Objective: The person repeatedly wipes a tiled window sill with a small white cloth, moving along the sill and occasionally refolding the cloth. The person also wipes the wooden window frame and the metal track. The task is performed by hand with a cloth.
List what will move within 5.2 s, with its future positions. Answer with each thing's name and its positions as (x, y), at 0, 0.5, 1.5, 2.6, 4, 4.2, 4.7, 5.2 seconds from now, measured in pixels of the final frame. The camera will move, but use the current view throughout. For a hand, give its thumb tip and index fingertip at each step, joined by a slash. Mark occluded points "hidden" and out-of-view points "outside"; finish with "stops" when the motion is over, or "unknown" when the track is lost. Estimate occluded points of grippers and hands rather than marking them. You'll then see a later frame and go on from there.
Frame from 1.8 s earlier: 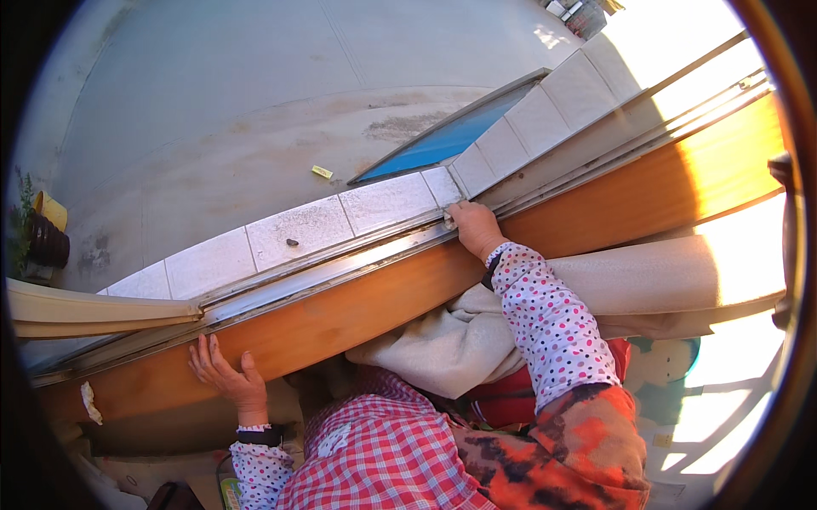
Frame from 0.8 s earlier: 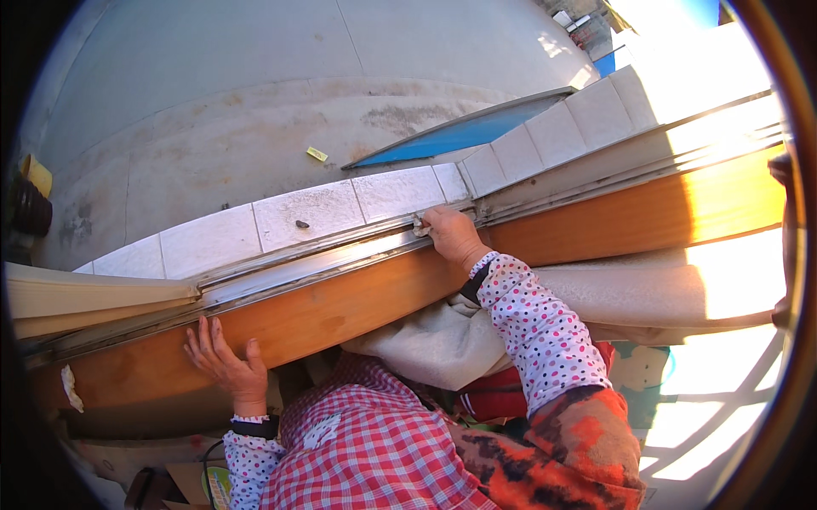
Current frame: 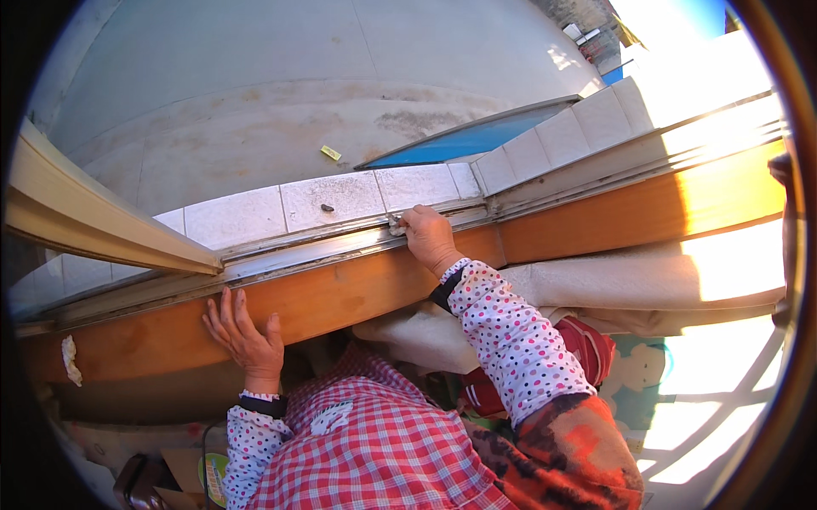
small soiled white cloth: (397, 224) (454, 213) (249, 254) hidden (230, 200) (185, 190) (139, 209) (145, 247)
left hand: (268, 314)/(239, 292) (270, 315)/(241, 291) (278, 328)/(238, 299) (268, 329)/(225, 303) (267, 325)/(228, 301) (276, 326)/(236, 301) (297, 323)/(256, 297) (294, 316)/(254, 296)
right hand: (406, 226)/(403, 226) (456, 213)/(453, 212) (256, 257)/(256, 254) (279, 260)/(274, 259) (226, 197)/(220, 194) (191, 193)/(182, 188) (149, 199)/(140, 210) (150, 241)/(149, 241)

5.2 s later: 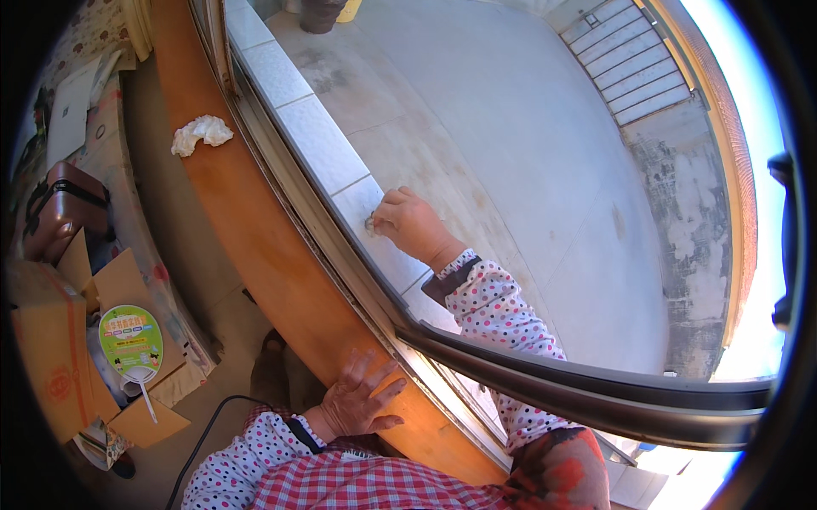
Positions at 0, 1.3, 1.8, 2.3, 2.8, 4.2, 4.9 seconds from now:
small soiled white cloth: (373, 223) hidden hidden hidden (518, 399) (523, 439) (507, 427)
left hand: (402, 421)/(403, 383) (402, 418)/(406, 382) (399, 409)/(400, 374) (395, 401)/(392, 366) (390, 399)/(393, 366) (361, 385)/(378, 358) (364, 386)/(380, 359)
right hand: (382, 229)/(381, 227) (460, 344)/(461, 344) (434, 341)/(433, 337) (445, 302)/(443, 302) (514, 404)/(517, 400) (528, 440)/(525, 439) (511, 427)/(512, 426)

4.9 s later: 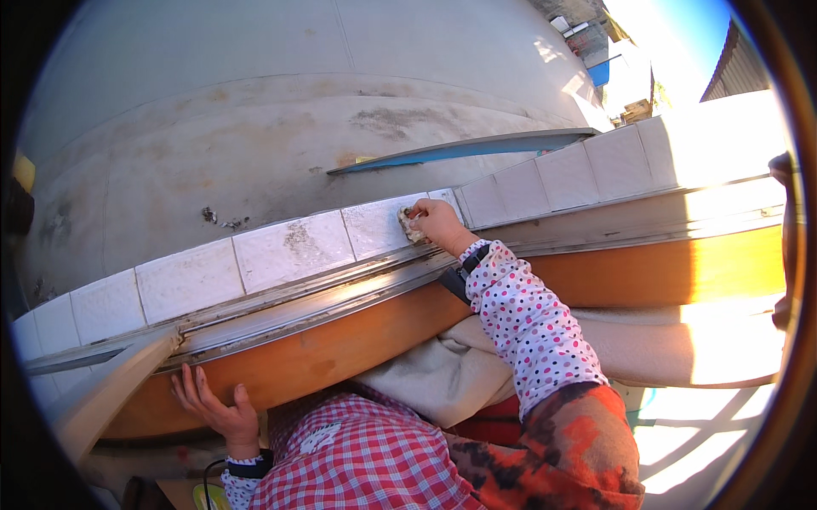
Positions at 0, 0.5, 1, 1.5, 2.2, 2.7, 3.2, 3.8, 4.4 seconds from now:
small soiled white cloth: (411, 224) (387, 205) (418, 201) (342, 227) (296, 235) (275, 213) (218, 287) (331, 261) (278, 224)
left hand: (230, 386)/(198, 369) (231, 385)/(196, 367) (233, 382)/(199, 366) (243, 378)/(202, 364) (246, 376)/(205, 363) (247, 373)/(206, 361) stops
right hand: (413, 221)/(415, 216) (389, 206)/(392, 203) (412, 198)/(417, 193) (347, 226)/(350, 221) (291, 227)/(302, 223) (276, 206)/(282, 205) (225, 278)/(219, 279) (337, 258)/(332, 254) (285, 222)/(281, 218)

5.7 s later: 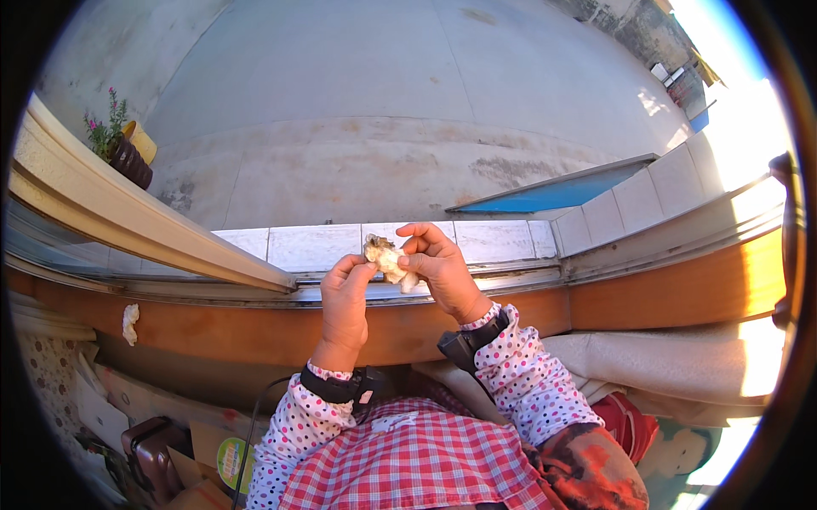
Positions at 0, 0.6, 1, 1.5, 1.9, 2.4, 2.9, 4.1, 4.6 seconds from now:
small soiled white cloth: (388, 260) (392, 260) (397, 251) (397, 260) (412, 271) (420, 292) (537, 217) (527, 224) (425, 248)
left hand: (370, 265)/(375, 267) (375, 263)/(382, 260) (390, 271)/(381, 266) (374, 265)/(376, 268) (378, 266)/(383, 268) (402, 277)/(404, 273) (336, 336)/(329, 316) (341, 345)/(328, 312) (342, 340)/(327, 309)
right hand: (401, 260)/(397, 236) (405, 247)/(401, 250) (406, 246)/(405, 250) (412, 251)/(410, 257) (424, 261)/(421, 260) (431, 273)/(420, 271) (541, 210)/(541, 208) (531, 224)/(531, 222) (437, 245)/(435, 239)

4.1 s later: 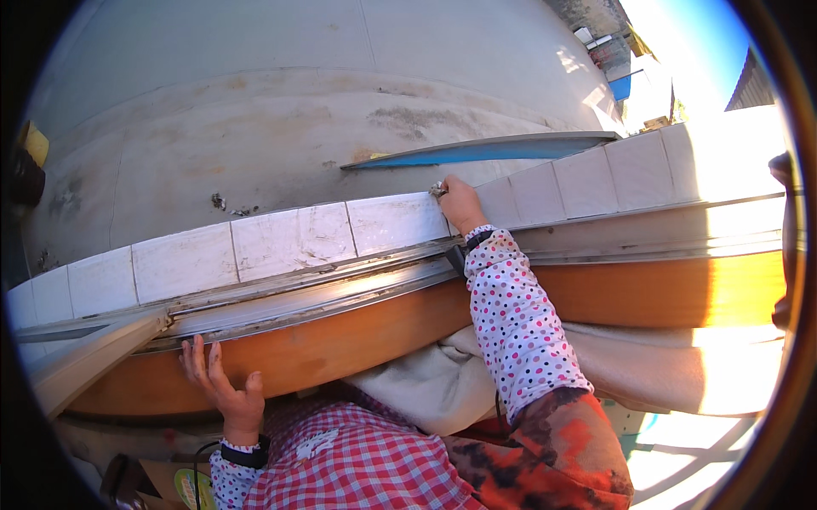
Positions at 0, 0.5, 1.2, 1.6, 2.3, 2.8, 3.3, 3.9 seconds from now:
small soiled white cloth: (438, 190) (316, 235) (453, 209) (414, 225) (255, 239) (348, 207) (263, 213) (311, 246)
left hand: (241, 374)/(214, 343) (241, 368)/(212, 339) (252, 365)/(217, 340) (259, 365)/(225, 340) (263, 360)/(226, 336) (266, 358)/(230, 334) (269, 355)/(229, 332) (273, 352)/(230, 330)
right hand: (443, 191)/(443, 188) (330, 229)/(327, 222) (462, 211)/(457, 205) (423, 229)/(416, 222) (258, 238)/(260, 222) (356, 230)/(348, 200) (268, 221)/(269, 209) (325, 253)/(316, 240)

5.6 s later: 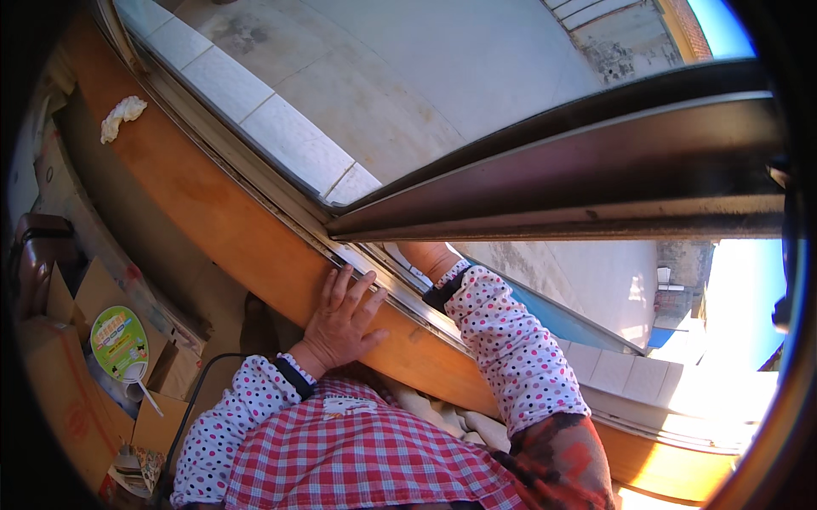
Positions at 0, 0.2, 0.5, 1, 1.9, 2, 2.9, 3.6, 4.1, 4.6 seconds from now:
small soiled white cloth: hidden hidden hidden hidden (439, 226) (439, 243) (463, 271) (472, 286) (469, 281) (466, 296)
left hand: (383, 331)/(382, 294) (384, 331)/(383, 294) (385, 332)/(385, 295) (383, 331)/(381, 292) (378, 325)/(378, 288) (386, 321)/(386, 285) (449, 244)/(447, 243) (449, 262)/(449, 265) (450, 276)/(451, 273) (437, 267)/(439, 273)
right hand: (399, 229)/(396, 217) (393, 221)/(390, 210) (382, 197)/(382, 182) (388, 194)/(385, 180) (442, 221)/(440, 205) (450, 238)/(445, 216) (476, 268)/(462, 247) (472, 296)/(462, 277) (461, 285)/(459, 284) (475, 299)/(471, 296)

